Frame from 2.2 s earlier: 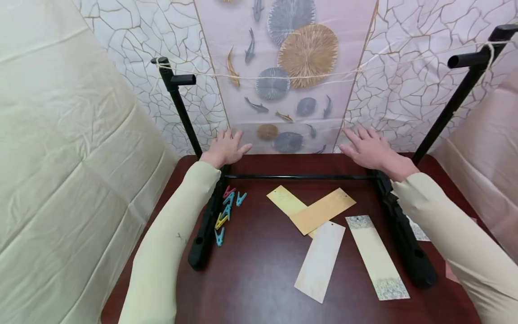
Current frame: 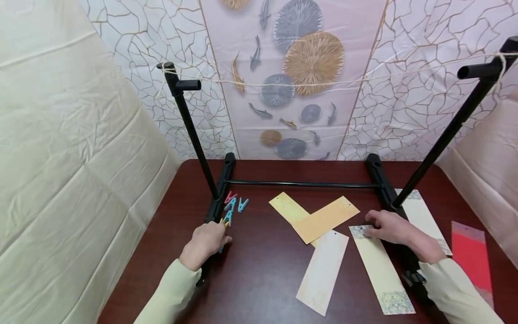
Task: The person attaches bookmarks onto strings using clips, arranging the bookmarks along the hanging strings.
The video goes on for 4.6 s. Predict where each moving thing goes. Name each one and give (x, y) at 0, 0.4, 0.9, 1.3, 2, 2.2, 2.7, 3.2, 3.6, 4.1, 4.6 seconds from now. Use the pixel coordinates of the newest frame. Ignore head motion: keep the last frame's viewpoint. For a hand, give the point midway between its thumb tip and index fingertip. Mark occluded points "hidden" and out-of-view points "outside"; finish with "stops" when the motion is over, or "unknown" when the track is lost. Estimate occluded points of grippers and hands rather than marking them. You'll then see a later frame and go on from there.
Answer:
cream bookmark with patterned ends: (381, 268) (381, 268) (382, 269) (382, 269) (364, 275) (364, 273) (371, 268) (377, 264) (389, 255) (391, 238) (389, 218)
light blue clip: hidden hidden hidden hidden (244, 223) (248, 218) (257, 207) (269, 198) (282, 194) (300, 177) (321, 152)
left hand: (233, 239) (234, 245) (229, 241) (232, 238) (248, 226) (252, 220) (265, 205) (276, 197) (289, 190) (306, 174) (327, 153)
right hand: (368, 225) (370, 232) (368, 235) (367, 234) (366, 236) (366, 234) (371, 225) (372, 218) (370, 210) (384, 189) (397, 175)

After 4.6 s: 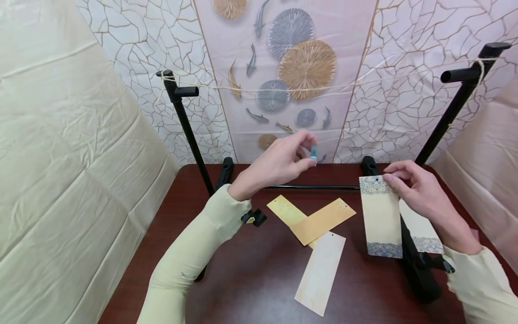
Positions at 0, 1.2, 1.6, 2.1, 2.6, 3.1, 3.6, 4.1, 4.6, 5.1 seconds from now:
cream bookmark with patterned ends: (381, 216) (390, 158) (394, 143) (398, 141) (411, 131) (414, 130) (415, 129) (413, 125) (413, 127) (407, 121)
light blue clip: (314, 154) (350, 83) (372, 52) (392, 51) (403, 55) (421, 54) (426, 53) (423, 56) (423, 62) (425, 58)
left hand: (321, 155) (353, 79) (377, 50) (399, 44) (413, 48) (428, 43) (435, 38) (431, 43) (432, 47) (435, 43)
right hand: (389, 175) (406, 121) (413, 102) (415, 94) (440, 78) (443, 74) (443, 76) (437, 70) (436, 72) (439, 74)

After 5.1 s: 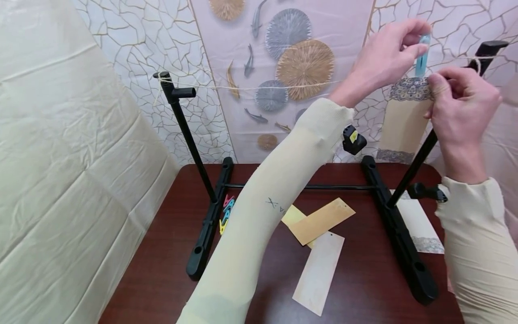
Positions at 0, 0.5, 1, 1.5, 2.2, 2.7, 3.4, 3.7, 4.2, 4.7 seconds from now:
light blue clip: (422, 57) (416, 54) (422, 66) (425, 71) (422, 76) (418, 80) stops
left hand: (431, 42) (428, 40) (433, 52) (438, 56) (434, 63) (432, 68) (413, 56) (377, 54) (322, 85) (292, 123)
right hand: (436, 73) (449, 76) (446, 76) (449, 74) (445, 79) (442, 82) (454, 101) (454, 121) (456, 146) (446, 172)

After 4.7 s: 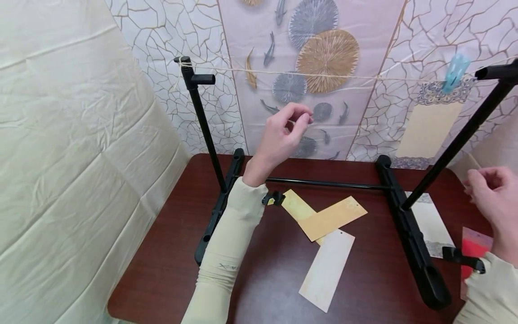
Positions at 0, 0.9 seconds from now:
left hand: (314, 117) (268, 164)
right hand: (473, 176) (476, 205)

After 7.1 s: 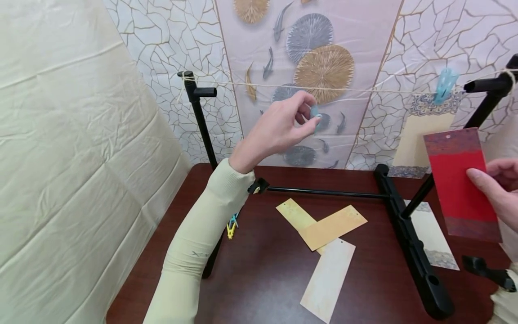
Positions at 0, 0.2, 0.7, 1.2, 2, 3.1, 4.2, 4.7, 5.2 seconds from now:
red bookmark: (461, 184) (445, 177) (419, 161) (395, 153) (386, 145) (380, 142) (378, 141) stops
light blue clip: (316, 114) (322, 106) (349, 78) (374, 68) (389, 69) (402, 70) (395, 90) stops
left hand: (321, 115) (328, 106) (355, 73) (381, 61) (398, 61) (409, 60) (401, 81) (401, 83) (391, 81)
right hand: (475, 169) (460, 164) (433, 149) (411, 144) (403, 135) (400, 133) (399, 132) (398, 135) (404, 149)

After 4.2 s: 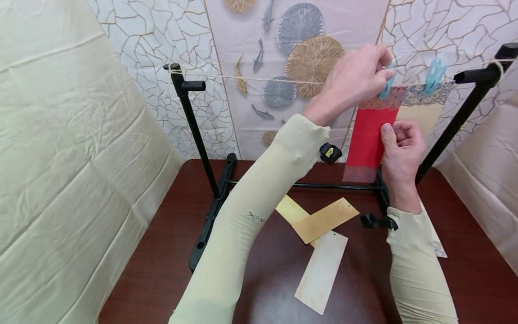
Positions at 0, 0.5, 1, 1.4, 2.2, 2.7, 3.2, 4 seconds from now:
left hand: (392, 74) (392, 75) (383, 73) (366, 73) (321, 98) (287, 124) (268, 143) (246, 176)
right hand: (390, 125) (390, 128) (395, 142) (406, 154) (434, 167) (449, 173) (436, 183) (426, 199)

